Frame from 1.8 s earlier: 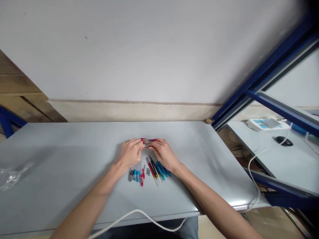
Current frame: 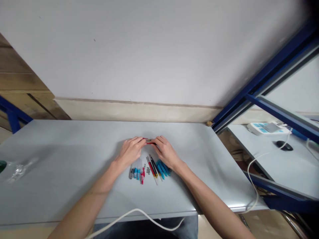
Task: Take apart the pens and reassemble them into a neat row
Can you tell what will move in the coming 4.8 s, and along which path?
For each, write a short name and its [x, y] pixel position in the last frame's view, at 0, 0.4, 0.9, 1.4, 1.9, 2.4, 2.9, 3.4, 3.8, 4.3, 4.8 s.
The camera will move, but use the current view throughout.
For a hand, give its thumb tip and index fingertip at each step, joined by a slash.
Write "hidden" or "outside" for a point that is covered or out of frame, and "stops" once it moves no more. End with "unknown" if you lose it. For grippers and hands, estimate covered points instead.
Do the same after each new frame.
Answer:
gray pen cap: hidden hidden hidden hidden [154, 161] [176, 163] [173, 161] [170, 162] [172, 165] stops
clear pen barrel with gray clip: [144, 143] [136, 138] [138, 139] [138, 140] [139, 141] [140, 141] stops
red ink refill: [150, 143] [144, 138] hidden hidden hidden hidden hidden [148, 139] [150, 139] [152, 141] [153, 157]
left hand: [143, 143]/[146, 145] [131, 141]/[138, 143] [133, 143]/[140, 145] [133, 145]/[142, 144] [134, 145]/[142, 144] [135, 145]/[142, 145] [135, 145]/[142, 146] [139, 142]/[142, 145] [141, 142]/[143, 146] [146, 144]/[149, 145] [144, 142]/[144, 143]
right hand: [154, 144]/[149, 144] [164, 136]/[161, 139] [145, 160]/[149, 165] [145, 163]/[144, 166] [147, 163]/[146, 165] [169, 151]/[170, 157] [166, 153]/[167, 157] [164, 152]/[166, 155] [162, 143]/[166, 150] [158, 136]/[156, 139] [151, 150]/[157, 156]

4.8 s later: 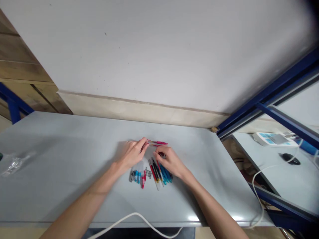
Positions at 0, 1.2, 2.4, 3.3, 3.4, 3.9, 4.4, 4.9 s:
red pen cap: [164, 146] [164, 146] [161, 146] [158, 149] [159, 148] [158, 149] [157, 151] hidden
clear pen barrel with gray clip: [145, 145] [143, 146] [133, 171] stops
red ink refill: [157, 161] [157, 171] stops
left hand: [148, 144]/[147, 145] [147, 143]/[146, 145] [151, 145]/[154, 143] [147, 148]/[152, 149] [146, 148]/[151, 149] [146, 149]/[151, 150] [148, 149]/[151, 151] [148, 146]/[152, 145]
right hand: [155, 153]/[161, 161] [155, 165]/[158, 165] [162, 144]/[160, 147] [158, 148]/[155, 151] [157, 149]/[154, 147] [158, 149]/[154, 151] [160, 148]/[157, 152] [161, 149]/[154, 146]

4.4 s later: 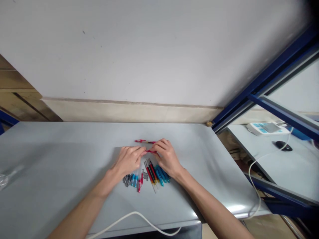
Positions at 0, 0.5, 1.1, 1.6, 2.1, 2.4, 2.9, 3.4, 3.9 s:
clear pen barrel with red clip: [144, 151] [143, 146] [133, 142] [135, 144] [136, 143] [136, 144] stops
red pen cap: [152, 152] hidden hidden hidden [153, 164] [157, 163] [164, 161] [169, 160] [172, 168]
red ink refill: hidden [150, 147] [144, 141] [143, 142] [145, 142] stops
left hand: [143, 151]/[146, 152] [142, 148]/[146, 146] [130, 144]/[136, 146] [132, 145]/[136, 148] [133, 145]/[138, 147] [131, 146]/[138, 147] [134, 146]/[138, 149] [138, 146]/[140, 147] [138, 146]/[140, 147]
right hand: [154, 149]/[151, 153] [156, 150]/[148, 148] [158, 145]/[160, 154] [144, 164]/[145, 168] [147, 168]/[144, 172] [147, 174]/[145, 178] [147, 172]/[146, 174] [169, 149]/[169, 152] [167, 151]/[168, 152]

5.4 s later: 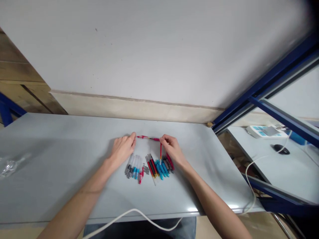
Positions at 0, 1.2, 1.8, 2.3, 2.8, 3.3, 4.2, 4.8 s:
clear pen barrel with red clip: [134, 141] [126, 165] [124, 169] stops
clear pen barrel with red clip: [145, 137] [145, 137] [145, 137] [145, 137] [145, 137] [143, 141] [143, 147] [142, 145]
red pen cap: [157, 139] [157, 139] [157, 139] [157, 139] [157, 139] [153, 142] stops
red ink refill: [161, 153] [155, 166] stops
left hand: [134, 140]/[134, 140] [136, 135]/[134, 142] [136, 138]/[134, 144] [138, 139]/[135, 146] [138, 138]/[136, 145] [141, 141]/[144, 141] [141, 145]/[139, 152] [145, 143]/[139, 147]
right hand: [161, 139]/[164, 146] [153, 154]/[155, 157] [149, 155]/[155, 159] [152, 160]/[155, 159] [162, 140]/[159, 132] [156, 140]/[155, 147] [157, 143]/[153, 147] [154, 144]/[151, 146]

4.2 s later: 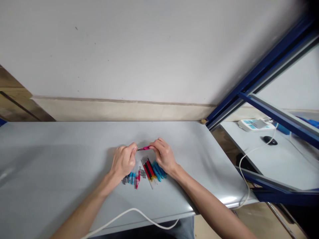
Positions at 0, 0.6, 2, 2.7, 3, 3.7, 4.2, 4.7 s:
clear pen barrel with red clip: [138, 150] [137, 148] [140, 150] [140, 146] [141, 147] [131, 144] stops
black ink refill: hidden hidden hidden hidden [146, 147] [141, 141] stops
left hand: [135, 148]/[134, 156] [139, 146]/[134, 151] [141, 149]/[136, 154] [136, 148]/[145, 144] [138, 150]/[144, 148] [132, 143]/[133, 148] stops
right hand: [152, 146]/[148, 150] [148, 147]/[146, 149] [150, 148]/[145, 151] [148, 149]/[144, 150] [147, 148]/[145, 148] [144, 155]/[144, 160] [142, 162]/[140, 167] [143, 166]/[141, 173]

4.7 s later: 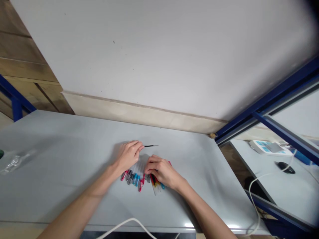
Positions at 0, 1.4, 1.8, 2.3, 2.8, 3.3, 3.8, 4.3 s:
clear pen barrel with red clip: [141, 147] [141, 147] [142, 148] [142, 148] [142, 148] [145, 151] [145, 149] [133, 147]
black ink refill: [150, 146] [150, 146] [150, 146] [151, 147] [150, 147] [153, 148] [163, 145] [158, 171]
left hand: [141, 146]/[141, 151] [141, 147]/[141, 152] [142, 147]/[141, 152] [143, 148]/[141, 153] [143, 148]/[142, 154] [147, 151]/[146, 155] [146, 150]/[145, 151] [135, 145]/[134, 147]
right hand: [149, 169]/[146, 176] [151, 171]/[150, 179] [150, 169]/[150, 173] [173, 152]/[171, 155] [168, 151]/[169, 155] [160, 147]/[158, 154] [172, 141]/[169, 146] [158, 158]/[160, 164]

